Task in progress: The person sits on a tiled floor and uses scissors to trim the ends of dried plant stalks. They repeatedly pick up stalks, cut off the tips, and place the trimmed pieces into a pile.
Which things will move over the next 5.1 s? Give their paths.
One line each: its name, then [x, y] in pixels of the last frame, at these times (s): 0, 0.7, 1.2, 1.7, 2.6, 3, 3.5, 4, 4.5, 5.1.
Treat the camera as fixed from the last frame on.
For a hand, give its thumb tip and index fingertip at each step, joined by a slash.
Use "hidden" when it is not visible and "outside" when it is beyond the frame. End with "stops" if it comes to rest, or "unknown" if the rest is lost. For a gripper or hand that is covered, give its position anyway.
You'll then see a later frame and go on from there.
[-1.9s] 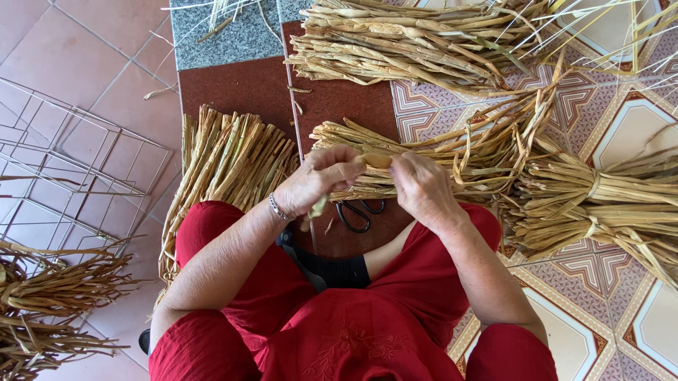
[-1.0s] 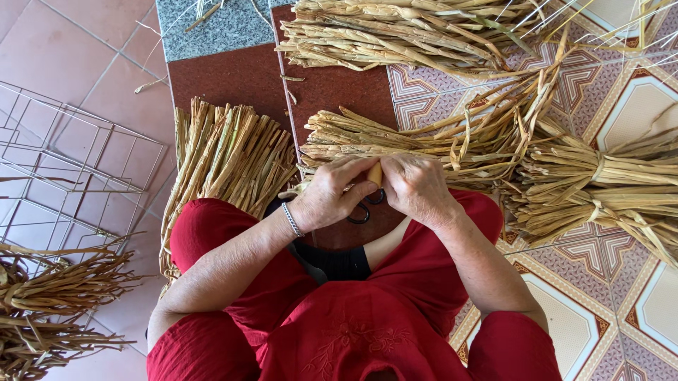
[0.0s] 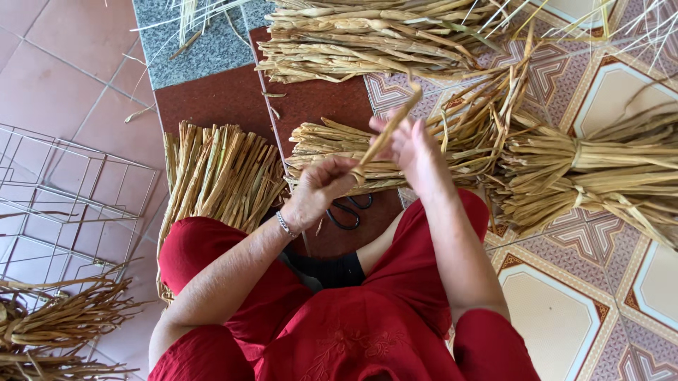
dried plant stalk: [383, 135] [403, 104] [432, 92] [468, 113] [527, 181] [522, 174] [463, 78] [427, 28] hidden hidden
left hand: [351, 179]/[358, 165] [390, 150]/[400, 152] [427, 123]/[436, 135] [442, 150]/[444, 170] [415, 258]/[418, 275] [381, 248]/[378, 255] [295, 92]/[296, 87] [292, 32]/[272, 5] [353, 120]/[357, 115] [354, 190]/[354, 174]
right hand: [420, 122]/[392, 119] [402, 117]/[388, 114] [437, 95]/[421, 93] [501, 58]/[486, 60] [623, 117]/[610, 115] [634, 119]/[621, 117] [577, 80]/[565, 80] [531, 25]/[520, 30] [455, 101]/[446, 102] [434, 98]/[417, 95]

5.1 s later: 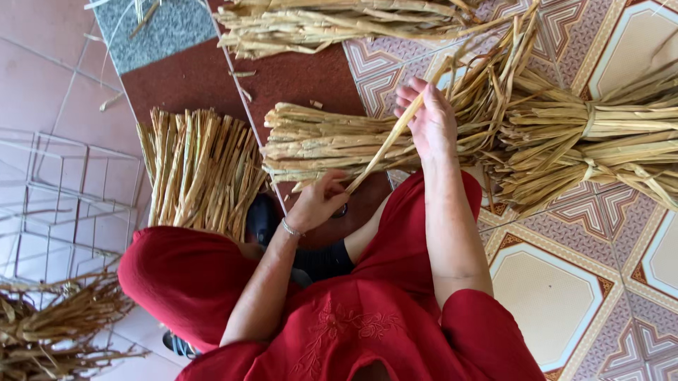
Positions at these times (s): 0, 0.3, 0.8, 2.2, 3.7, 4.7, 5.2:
dried plant stalk: [418, 103] [376, 109] [392, 122] [449, 76] hidden hidden hidden
wide dried plant stalk: hidden hidden hidden hidden [366, 100] [401, 99] [412, 84]
left hand: [347, 191]/[347, 173] [369, 154]/[377, 149] [373, 160]/[376, 180] [299, 139]/[301, 140] [312, 120]/[311, 125] [372, 153]/[382, 158] [395, 120]/[406, 135]
right hand: [429, 86]/[411, 84] [380, 124]/[361, 124] [413, 76]/[399, 83] [519, 42]/[513, 43] [449, 119]/[458, 109] [401, 101]/[380, 100] [414, 79]/[396, 85]

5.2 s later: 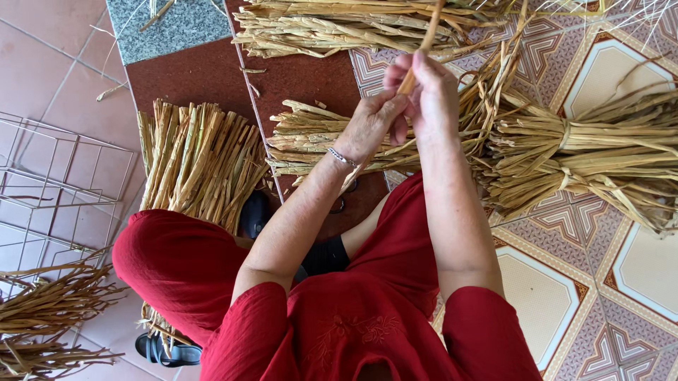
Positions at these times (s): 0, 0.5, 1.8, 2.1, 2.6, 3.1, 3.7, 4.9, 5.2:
wide dried plant stalk: [418, 61] [426, 88] [392, 168] [399, 169] [397, 167] [390, 166] [388, 173] [373, 185] [374, 185]
left hand: [400, 98]/[410, 113] [405, 123]/[411, 143] [380, 175]/[373, 189] [341, 172]/[340, 164] [295, 168]/[297, 152] [313, 182]/[314, 182] [309, 188]/[311, 171] [353, 219]/[349, 173] [353, 209]/[350, 176]
right hand: [421, 56]/[402, 63] [451, 40]/[434, 42] [381, 169]/[382, 144] [372, 184]/[369, 162] [371, 174]/[372, 167] [373, 162]/[371, 160] [375, 168]/[376, 171] [367, 177]/[360, 170] [364, 180]/[359, 171]

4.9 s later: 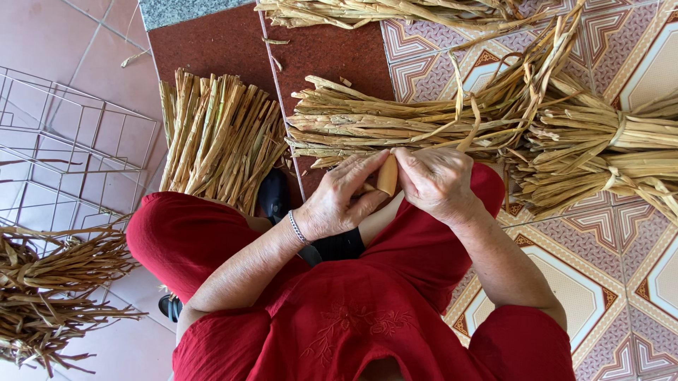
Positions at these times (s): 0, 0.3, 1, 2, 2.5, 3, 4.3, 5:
wide dried plant stalk: [408, 164] [409, 165] [426, 140] [440, 134] [438, 102] [418, 127] [449, 162] [497, 105]
left hand: [384, 197]/[385, 149] [385, 188]/[385, 154] [361, 164]/[364, 146] [361, 165]/[366, 150] [360, 166]/[365, 154] [402, 159]/[413, 167] [413, 213]/[413, 227] [341, 144]/[342, 141]
right hand: [401, 156]/[396, 148] [399, 159]/[395, 149] [419, 138]/[423, 134] [453, 112]/[478, 133] [435, 122]/[424, 136] [424, 130]/[409, 130] [487, 120]/[473, 122] [551, 98]/[537, 89]

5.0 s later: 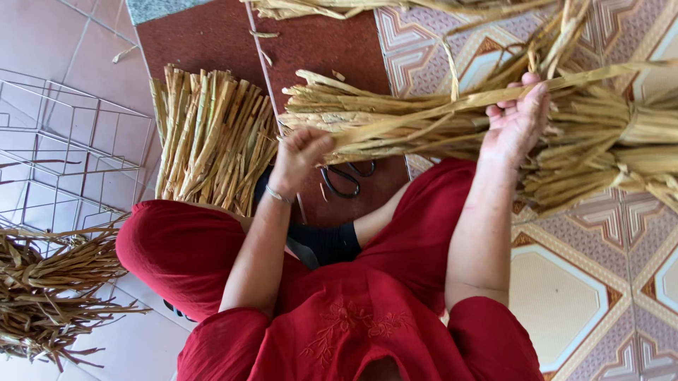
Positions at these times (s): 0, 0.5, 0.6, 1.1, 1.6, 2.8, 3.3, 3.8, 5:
wide dried plant stalk: [487, 97] outside outside hidden hidden hidden hidden hidden hidden
dried plant stalk: hidden hidden hidden hidden [434, 81] [458, 116] [458, 121] [433, 83] hidden
left hand: [329, 140]/[330, 138] outside outside [386, 113]/[379, 108] [410, 106]/[405, 81] [389, 180]/[392, 198] [347, 209]/[358, 214] [234, 140]/[243, 135] outside
right hand: [543, 89]/[529, 80] outside outside [480, 29]/[480, 35] [445, 59]/[441, 64] [512, 67]/[495, 72] [539, 62]/[523, 66] [580, 39]/[568, 33] outside

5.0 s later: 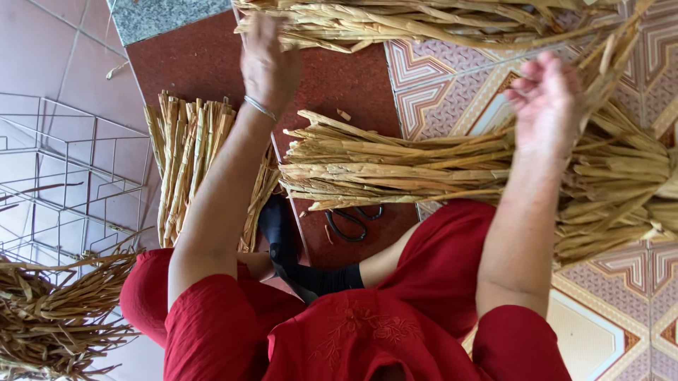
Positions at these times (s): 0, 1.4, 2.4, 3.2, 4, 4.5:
dried plant stalk: hidden [395, 163] [479, 201] [472, 185] outside hidden
left hand: [295, 48]/[289, 31] [381, 187]/[392, 191] [404, 279]/[407, 294] [352, 260]/[353, 254] outside [319, 59]/[318, 63]
right hand: [553, 59]/[543, 61] [401, 165]/[384, 167] [542, 135]/[524, 139] [566, 129]/[547, 126] outside [549, 16]/[534, 49]

